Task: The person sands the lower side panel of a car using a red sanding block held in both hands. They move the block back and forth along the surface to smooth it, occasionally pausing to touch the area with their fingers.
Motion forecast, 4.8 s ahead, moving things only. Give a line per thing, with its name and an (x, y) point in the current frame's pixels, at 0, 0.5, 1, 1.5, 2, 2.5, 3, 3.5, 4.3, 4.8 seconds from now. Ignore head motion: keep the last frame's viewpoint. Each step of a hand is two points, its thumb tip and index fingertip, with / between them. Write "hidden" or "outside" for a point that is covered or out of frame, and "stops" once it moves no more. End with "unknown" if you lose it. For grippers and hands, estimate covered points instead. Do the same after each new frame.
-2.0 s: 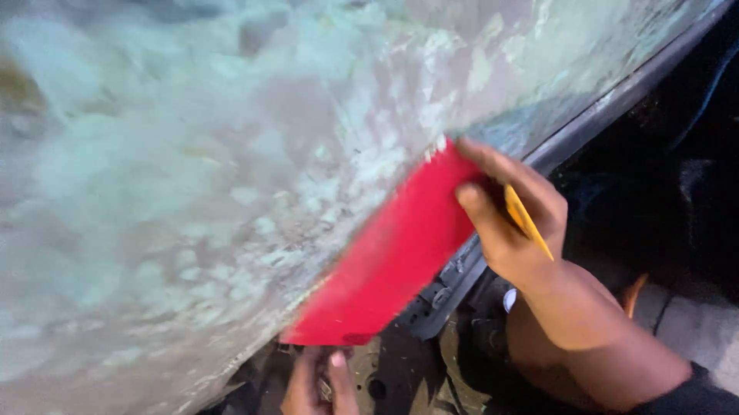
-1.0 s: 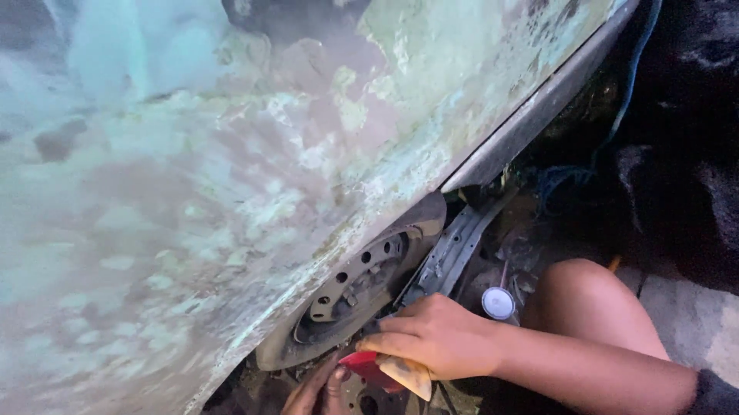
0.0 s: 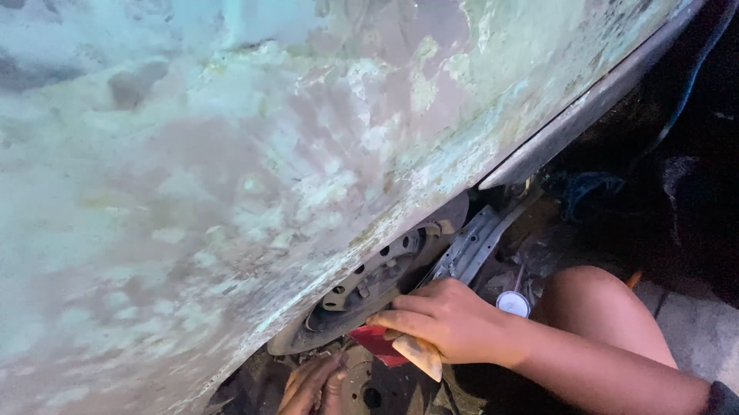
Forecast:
red rectangular sanding sheet: (381, 344) (389, 355) (382, 348) (372, 344) (361, 348) (354, 355) (356, 354) (360, 384) (390, 408) outside
yellow plastic putty spreader: (419, 356) (432, 327) (431, 264) (431, 294) (392, 304) (411, 262) (392, 287) (407, 325) (461, 338) (492, 411)
left hand: (344, 366)/(340, 351) (356, 360)/(351, 351) (353, 360)/(342, 349) (349, 358)/(338, 349) (345, 361)/(333, 355) (338, 373)/(324, 365) (339, 370)/(325, 364) (322, 388)/(317, 376) outside outside
right hand: (392, 340)/(374, 317) (403, 307)/(388, 284) (426, 229)/(415, 212) (408, 257)/(400, 236) (380, 278)/(356, 266) (400, 244)/(404, 218) (390, 266)/(375, 237) (375, 347)/(364, 320) (416, 365)/(409, 355) outside

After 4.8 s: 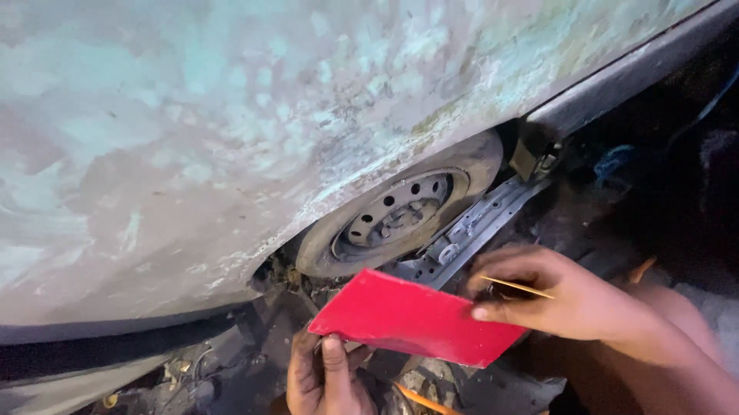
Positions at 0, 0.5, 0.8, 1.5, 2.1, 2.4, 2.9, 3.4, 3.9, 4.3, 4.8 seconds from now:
red rectangular sanding sheet: (416, 319) (443, 301) (438, 290) (419, 251) (439, 242) (457, 260) (458, 244) (450, 230) (441, 226) (438, 229) (440, 223)
yellow plastic putty spreader: (516, 287) (555, 279) (499, 282) (528, 216) (597, 218) (612, 257) (597, 250) (567, 227) (548, 224) (545, 224) (545, 215)
left hand: (328, 337)/(326, 323) (332, 334)/(299, 312) (431, 304)/(411, 265) (367, 277)/(365, 272) (338, 302)/(312, 266) (345, 295)/(329, 261) (351, 275)/(337, 247) (362, 266)/(339, 241) (355, 261)/(335, 238) stops
right hand: (473, 315)/(479, 311) (496, 282)/(494, 291) (466, 270)/(479, 277) (499, 225)/(476, 205) (539, 225)/(530, 177) (552, 254)/(541, 221) (542, 238)/(525, 221) (523, 221)/(507, 207) (510, 218)/(495, 207) (506, 223)/(491, 208) (507, 210)/(494, 198)

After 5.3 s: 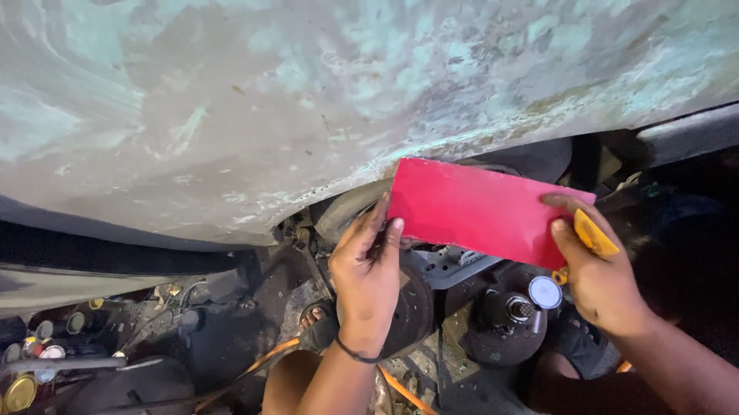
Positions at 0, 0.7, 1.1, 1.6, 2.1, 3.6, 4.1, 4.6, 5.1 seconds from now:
red rectangular sanding sheet: (487, 214) (491, 212) (481, 212) (476, 212) (475, 212) (467, 216) (477, 213) stops
yellow plastic putty spreader: (595, 234) (591, 238) (573, 239) (568, 236) (571, 235) (563, 243) (573, 245) stops
left hand: (397, 226)/(385, 199) (404, 209)/(407, 200) (399, 204)/(396, 187) (404, 204)/(404, 195) (401, 198)/(405, 197) (393, 197)/(394, 212) (403, 193)/(399, 169) (401, 196)/(405, 206) (403, 194)/(399, 171)
right hand: (554, 223)/(547, 207) (558, 223)/(552, 208) (541, 227)/(540, 213) (540, 225)/(539, 213) (543, 224)/(538, 214) (531, 236)/(532, 225) (541, 236)/(543, 225) (549, 230)/(547, 217) (542, 234)/(542, 225)

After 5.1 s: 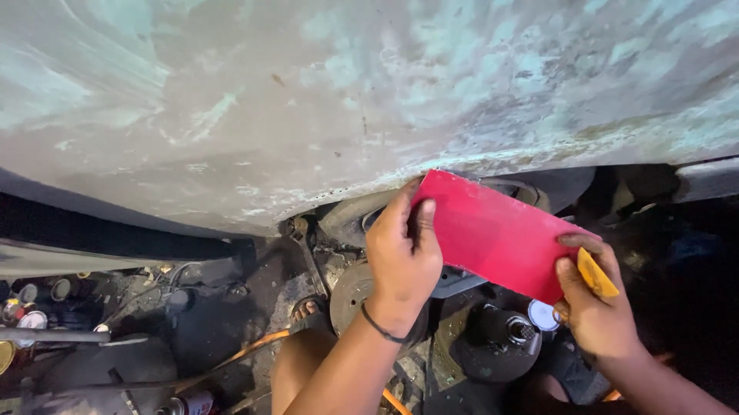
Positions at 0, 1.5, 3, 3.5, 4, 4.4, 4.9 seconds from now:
red rectangular sanding sheet: (501, 236) (523, 236) (555, 230) (545, 232) (543, 228) (555, 225) (562, 243)
yellow plastic putty spreader: (596, 274) (631, 276) (666, 264) (668, 256) (671, 248) (694, 247) (706, 282)
left hand: (426, 205)/(424, 180) (435, 205)/(437, 205) (468, 203)/(462, 202) (441, 209)/(435, 223) (444, 203)/(443, 205) (450, 200)/(448, 202) (453, 202)/(450, 211)
right hand: (562, 261)/(563, 251) (595, 258)/(598, 242) (625, 243)/(634, 233) (621, 232)/(621, 224) (619, 226)/(620, 217) (632, 220)/(638, 211) (645, 247)/(647, 239)

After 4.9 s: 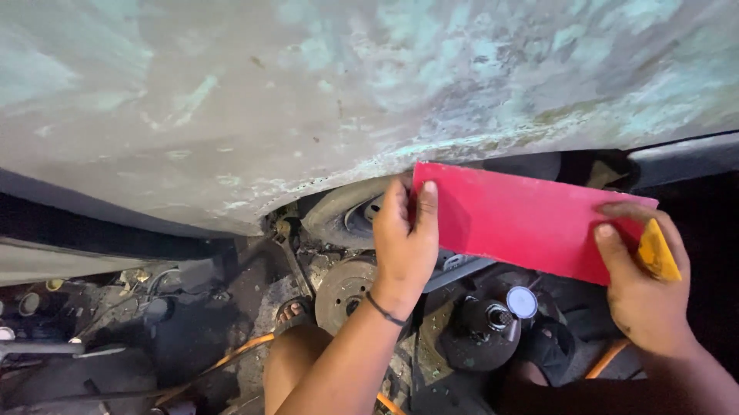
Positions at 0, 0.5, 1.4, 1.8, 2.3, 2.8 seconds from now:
red rectangular sanding sheet: (531, 222) (530, 260) (449, 263) (465, 246) (490, 229) (521, 209)
yellow plastic putty spreader: (657, 251) (676, 270) (589, 249) (613, 239) (621, 232) (651, 222)
left hand: (430, 186)/(428, 196) (418, 222)/(418, 231) (335, 250)/(340, 250) (330, 235)/(325, 233) (410, 247)/(393, 216) (431, 220)/(418, 193)
right hand: (605, 224)/(606, 216) (611, 251)/(610, 239) (528, 243)/(525, 241) (545, 232)/(547, 226) (564, 217)/(566, 214) (593, 202)/(596, 200)

